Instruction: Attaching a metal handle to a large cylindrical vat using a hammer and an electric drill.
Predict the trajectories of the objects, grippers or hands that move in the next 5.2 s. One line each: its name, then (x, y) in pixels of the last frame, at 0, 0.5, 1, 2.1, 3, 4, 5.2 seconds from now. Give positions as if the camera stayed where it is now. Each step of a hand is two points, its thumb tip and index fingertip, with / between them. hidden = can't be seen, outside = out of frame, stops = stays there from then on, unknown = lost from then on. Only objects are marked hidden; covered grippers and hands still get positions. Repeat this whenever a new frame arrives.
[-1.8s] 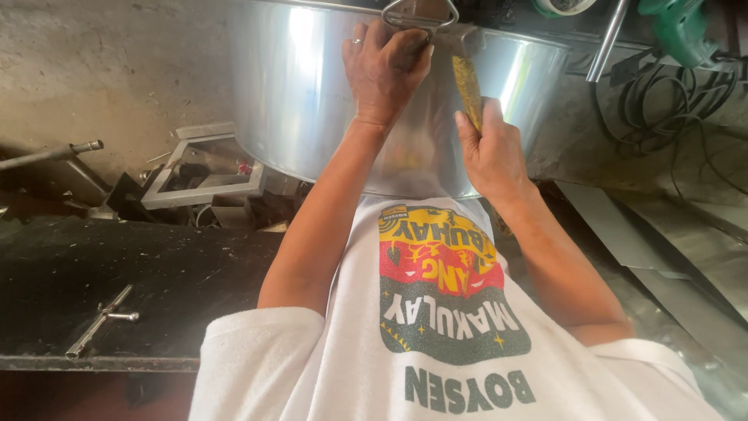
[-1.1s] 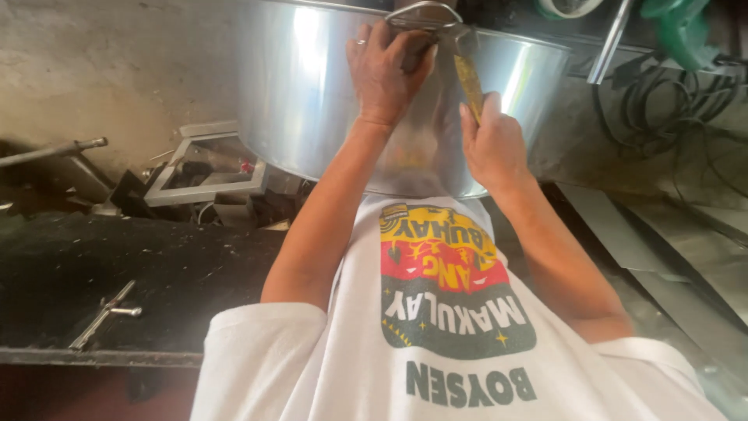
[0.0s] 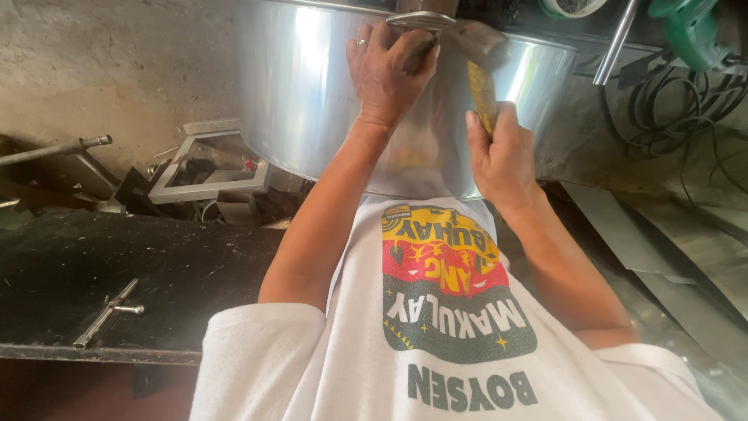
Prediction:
large cylindrical steel vat: (408, 108) (413, 105) (414, 104) (415, 107) (414, 107) (415, 115) (415, 121)
yellow-handled hammer: (480, 77) (469, 72) (465, 67) (459, 3) (468, 64) (471, 49) (476, 62)
left hand: (434, 47)/(424, 40) (435, 50)/(429, 34) (437, 55)/(427, 31) (435, 47)/(432, 36) (438, 66)/(420, 19) (438, 50)/(428, 47) (416, 20)/outside
right hand: (468, 116)/(486, 121) (462, 112)/(480, 117) (461, 105)/(482, 108) (450, 7)/outside (468, 99)/(490, 96) (465, 83)/(489, 92) (467, 94)/(492, 106)

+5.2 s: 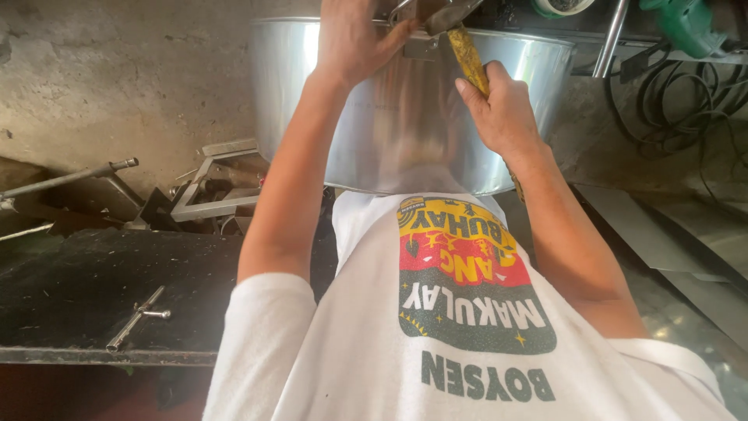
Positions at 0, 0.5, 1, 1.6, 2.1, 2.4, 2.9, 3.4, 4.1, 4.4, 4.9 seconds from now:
yellow-handled hammer: (465, 49) (476, 87) (481, 70) (484, 85) (570, 111) (458, 93) (591, 110) (538, 172) (500, 104) (600, 71) (704, 21)
metal loop handle: (404, 14) (433, 11) (420, 23) (420, 22) (424, 24) (431, 25) (429, 23) (431, 15) (425, 26) (445, 4) (445, 4)
left hand: (404, 14)/outside (421, 27)/(388, 28) (418, 30)/(399, 23) (420, 28)/(409, 14) (412, 33)/(390, 29) (415, 31)/(390, 25) (418, 31)/(392, 30) (421, 28)/(393, 30) (406, 37)/(375, 38) (476, 33)/(450, 33) outside
right hand: (459, 80)/(485, 90) (479, 133)/(491, 128) (472, 116)/(492, 129) (478, 127)/(498, 131) (487, 126)/(507, 138) (465, 124)/(489, 132) (511, 123)/(517, 131) (488, 130)/(498, 140) (489, 126)/(512, 137) (574, 108)/(587, 123) (687, 36)/(714, 30)

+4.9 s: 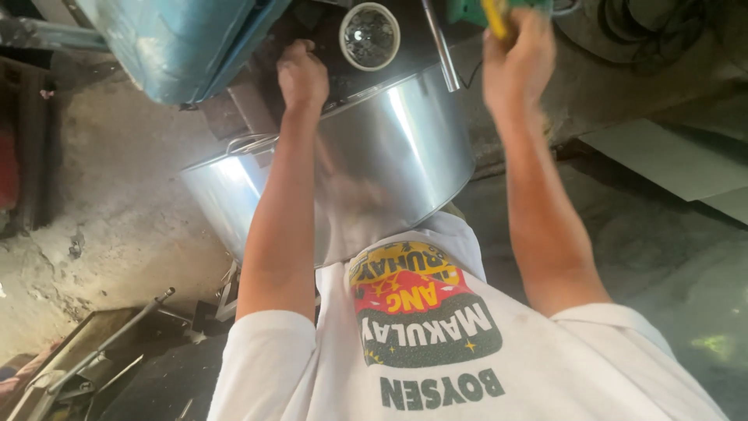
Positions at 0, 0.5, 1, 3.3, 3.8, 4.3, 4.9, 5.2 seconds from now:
metal loop handle: (249, 144) (249, 144) (245, 152) (258, 142) (255, 141) (265, 136) stops
left hand: (310, 58)/(311, 47) (311, 126)/(307, 118) (243, 159)/(227, 152) (284, 142)/(256, 125) (284, 143)/(246, 118) (274, 144)/(251, 119) (265, 130)/(260, 126) (258, 131)/(260, 132)

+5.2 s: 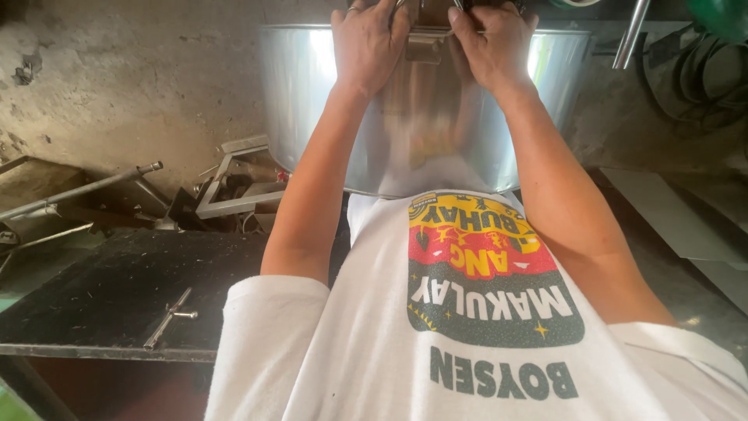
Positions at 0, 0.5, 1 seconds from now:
large cylindrical steel vat: (424, 112) (424, 112) (451, 108)
metal loop handle: (429, 18) outside outside
right hand: (455, 15)/(464, 27) (454, 8)/(475, 30) (689, 14)/(714, 7)

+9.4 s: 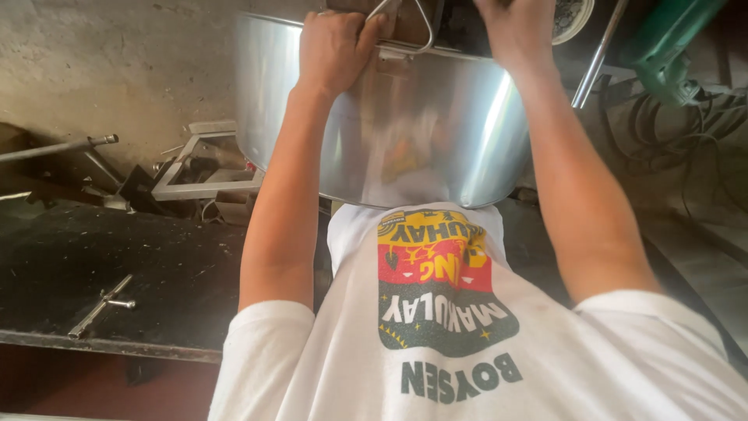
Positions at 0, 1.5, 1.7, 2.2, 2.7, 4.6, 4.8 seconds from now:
large cylindrical steel vat: (392, 122) (360, 113) (357, 114) (369, 118) (364, 117) (368, 115) (373, 113)
metal loop handle: (402, 26) (383, 19) (392, 24) (400, 28) (405, 34) stops

